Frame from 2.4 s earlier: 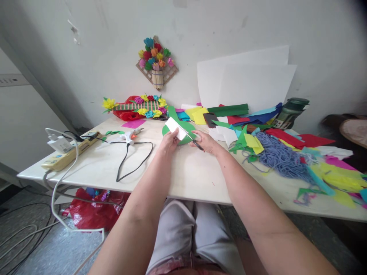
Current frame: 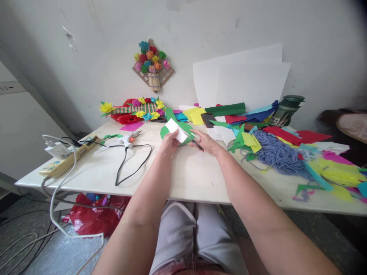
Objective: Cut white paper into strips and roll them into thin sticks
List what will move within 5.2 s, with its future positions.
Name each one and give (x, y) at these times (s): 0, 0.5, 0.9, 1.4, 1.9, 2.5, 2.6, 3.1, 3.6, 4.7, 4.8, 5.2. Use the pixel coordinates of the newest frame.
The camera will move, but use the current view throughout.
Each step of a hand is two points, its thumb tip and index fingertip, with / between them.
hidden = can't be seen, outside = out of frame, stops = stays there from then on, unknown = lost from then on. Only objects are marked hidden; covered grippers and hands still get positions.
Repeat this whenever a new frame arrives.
black-handled scissors: (194, 142) (194, 143) (194, 143) (194, 143) (193, 143) (191, 143) (191, 143) (192, 143) (195, 142) (202, 128) (206, 128) (205, 126)
folded white paper: (177, 131) (176, 132) (177, 133) (178, 133) (177, 133) (176, 133) (176, 133) (177, 133) (179, 129) (187, 129) (189, 129) (192, 137)
left hand: (178, 130)/(178, 128) (175, 127)/(178, 127) (177, 128)/(179, 128) (178, 128)/(181, 128) (177, 128)/(180, 128) (176, 128)/(178, 128) (176, 128)/(178, 128) (177, 128)/(179, 128) (171, 127)/(168, 126) (180, 130)/(180, 129) (183, 132)/(185, 131) (187, 135)/(187, 139)
right hand: (187, 145)/(189, 131) (188, 146)/(189, 133) (188, 146)/(188, 134) (187, 146)/(188, 133) (187, 146)/(187, 133) (185, 146)/(186, 133) (185, 146)/(186, 133) (186, 146)/(186, 133) (187, 144)/(190, 130) (193, 131)/(196, 129) (197, 128)/(199, 128) (198, 131)/(199, 127)

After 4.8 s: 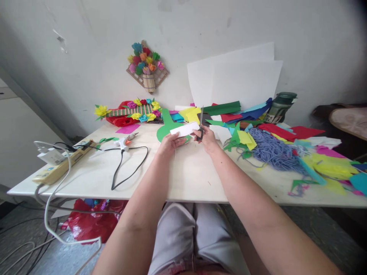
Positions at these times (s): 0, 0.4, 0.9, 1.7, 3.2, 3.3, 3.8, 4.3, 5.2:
black-handled scissors: (201, 128) (200, 126) (193, 131) (195, 131) (190, 143) stops
folded white paper: (185, 130) (188, 137) (184, 131) (183, 132) (170, 129) stops
left hand: (179, 133)/(181, 131) (183, 136)/(183, 139) (183, 133)/(181, 136) (179, 130)/(177, 135) (165, 129)/(165, 131) stops
right hand: (192, 129)/(195, 128) (193, 131)/(195, 127) (185, 136)/(189, 131) (190, 138)/(189, 131) (185, 146)/(187, 147) (185, 146)/(187, 147) (184, 148)/(185, 147) stops

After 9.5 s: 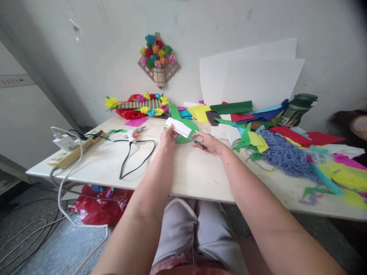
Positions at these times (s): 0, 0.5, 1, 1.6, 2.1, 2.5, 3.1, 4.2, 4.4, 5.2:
folded white paper: (178, 128) (179, 128) (180, 129) (181, 129) (180, 129) (181, 130) (183, 130) stops
right hand: (191, 145)/(191, 138) (191, 145)/(191, 137) (192, 146)/(192, 138) (192, 145)/(192, 137) (191, 146)/(190, 135) (191, 146)/(197, 129) stops

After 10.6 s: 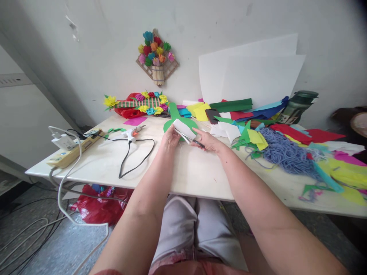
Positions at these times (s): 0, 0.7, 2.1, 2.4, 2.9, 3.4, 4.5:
black-handled scissors: (193, 140) (199, 132) (195, 142) stops
narrow white paper strip: (182, 135) (177, 133) (187, 130) stops
left hand: (174, 124)/(174, 123) (166, 125)/(169, 122) (185, 122)/(187, 126) (189, 124)/(188, 129) (187, 124)/(188, 129) (184, 123)/(185, 128) (180, 121)/(184, 126)
right hand: (188, 145)/(192, 128) (194, 137)/(195, 134) (191, 136)/(191, 138) (192, 136)/(192, 139) (190, 136)/(191, 139) (189, 139)/(190, 141) (190, 139)/(190, 141)

